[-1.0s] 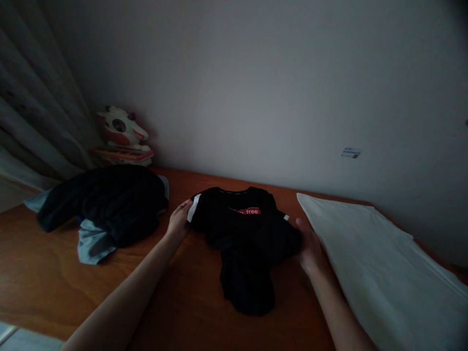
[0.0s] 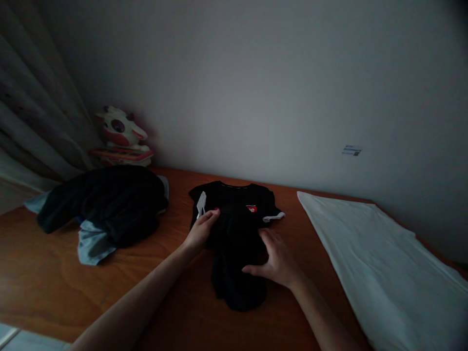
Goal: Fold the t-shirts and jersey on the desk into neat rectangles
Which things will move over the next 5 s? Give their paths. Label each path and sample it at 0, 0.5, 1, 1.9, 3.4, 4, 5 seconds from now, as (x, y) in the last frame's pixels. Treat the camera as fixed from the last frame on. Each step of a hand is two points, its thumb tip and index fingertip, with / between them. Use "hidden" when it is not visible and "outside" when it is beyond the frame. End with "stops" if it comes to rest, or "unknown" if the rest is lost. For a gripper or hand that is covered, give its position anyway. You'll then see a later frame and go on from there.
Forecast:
black t-shirt with red logo and white trim: (237, 239) (241, 236) (235, 230) (237, 247) (236, 233) (242, 237) (243, 255)
left hand: (221, 210)/(221, 216) (223, 236)/(233, 223) (232, 245)/(230, 228) (226, 218)/(225, 219) (210, 229)/(219, 221) (194, 200)/(196, 205) (211, 219)/(210, 213)
right hand: (245, 262)/(254, 238) (292, 219)/(288, 220) (247, 250)/(256, 238) (267, 233)/(269, 240) (273, 233)/(273, 230) (309, 218)/(305, 222) (277, 232)/(275, 223)

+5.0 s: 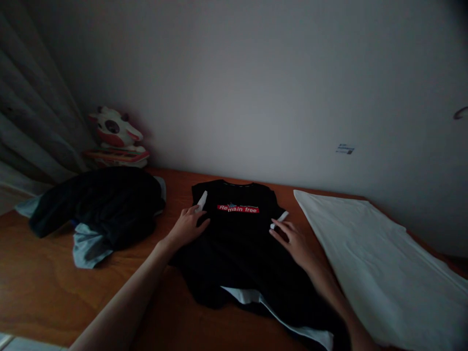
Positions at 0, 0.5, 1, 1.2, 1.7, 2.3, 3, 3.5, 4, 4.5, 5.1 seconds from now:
black t-shirt with red logo and white trim: (241, 253) (241, 252) (242, 254) (242, 256) (243, 261) (244, 266) (244, 271) (243, 270) (240, 248) stops
left hand: (208, 219)/(208, 213) (171, 195)/(167, 191) (170, 203)/(166, 194) (172, 211)/(173, 197) (187, 207)/(182, 210) (196, 214)/(191, 211) (173, 228)/(181, 223) (192, 210)/(196, 211) (216, 204)/(217, 203) (186, 287)/(187, 258) (199, 277)/(208, 270)
right hand: (274, 230)/(272, 221) (308, 216)/(309, 217) (322, 224)/(324, 222) (325, 229)/(329, 221) (295, 225)/(304, 243) (284, 230)/(286, 229) (321, 253)/(315, 249) (306, 233)/(300, 238) (283, 217)/(282, 214) (301, 293)/(304, 290) (315, 303)/(303, 296)

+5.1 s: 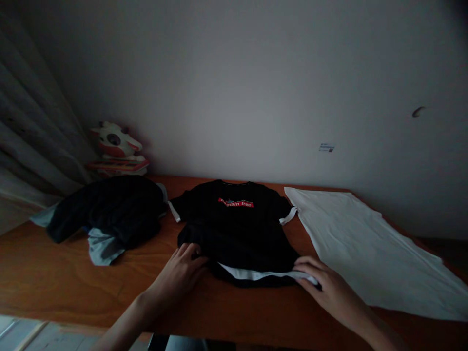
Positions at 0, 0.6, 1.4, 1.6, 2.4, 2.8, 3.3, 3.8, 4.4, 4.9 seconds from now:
black t-shirt with red logo and white trim: (237, 237) (237, 254) (237, 215) (238, 214) (235, 223) (231, 253) (231, 253) (232, 255) (231, 253) (235, 256)
left hand: (202, 266)/(209, 260) (184, 274)/(192, 268) (208, 219)/(209, 216) (188, 206)/(189, 209) (173, 235)/(162, 230) (185, 249)/(176, 256) (178, 233)/(167, 243) (187, 238)/(188, 233) (228, 227)/(226, 215) (226, 226)/(219, 213)
right hand: (299, 277)/(290, 273) (325, 263)/(314, 257) (283, 220)/(282, 218) (296, 222)/(297, 222) (312, 254)/(304, 239) (307, 277)/(298, 265) (299, 242)/(303, 252) (284, 257)/(299, 269) (283, 210)/(286, 214) (308, 215)/(308, 210)

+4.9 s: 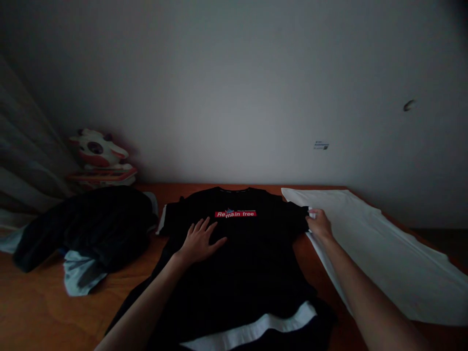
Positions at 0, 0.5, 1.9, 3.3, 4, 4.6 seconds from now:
black t-shirt with red logo and white trim: (234, 265) (237, 265) (236, 260) (241, 263) stops
left hand: (222, 235)/(215, 221) (177, 217)/(177, 216) (175, 212)/(169, 200) (192, 210)/(192, 209) (194, 207)/(197, 206) (213, 208)/(216, 205)
right hand: (308, 216)/(308, 211) (313, 221)/(309, 216) (205, 228)/(207, 217) (220, 214)/(221, 211) (213, 219)/(217, 217) (215, 218)/(216, 218)

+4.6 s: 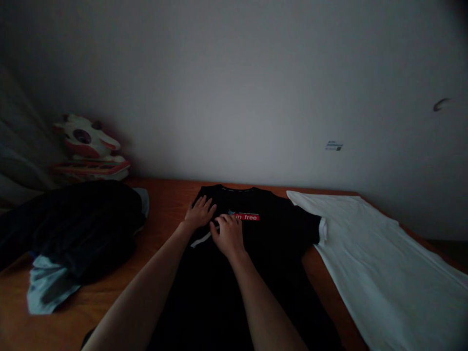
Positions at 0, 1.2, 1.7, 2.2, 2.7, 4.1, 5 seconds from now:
black t-shirt with red logo and white trim: (240, 271) (226, 276) (227, 276) (228, 275) (223, 275) (227, 273) (233, 270)
left hand: (211, 211)/(215, 207) (212, 221)/(213, 215) (214, 216)/(209, 206) (215, 215)/(210, 206) (216, 216)/(210, 206) (234, 227)/(239, 221) (261, 200)/(261, 200)
right hand: (212, 224)/(213, 223) (230, 214)/(225, 219) unknown

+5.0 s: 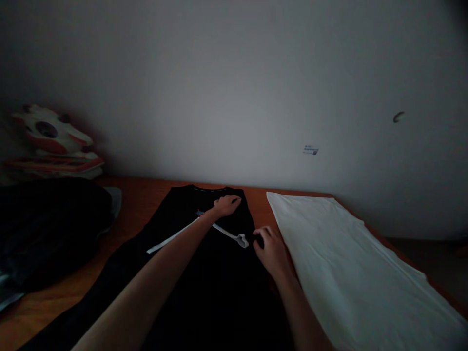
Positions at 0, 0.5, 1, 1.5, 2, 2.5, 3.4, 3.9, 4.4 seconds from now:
black t-shirt with red logo and white trim: (205, 271) (206, 270) (206, 268) (205, 270) (203, 274) (200, 277) (196, 278) (192, 283) (198, 278)
left hand: (239, 200)/(240, 200) (241, 202)/(244, 197) (244, 204)/(252, 196) (245, 211)/(246, 203) (241, 217)/(240, 207) (176, 239)/(175, 224) outside/(70, 329) (21, 329)/(36, 310) (86, 343)/(98, 316)
right hand: (259, 240)/(252, 235) (261, 240)/(255, 232) (260, 239)/(256, 234) (244, 242)/(242, 241) (245, 241)/(243, 242) (239, 242)/(238, 231) (272, 350)/(277, 329) outside/(304, 327) (280, 342)/(279, 323)

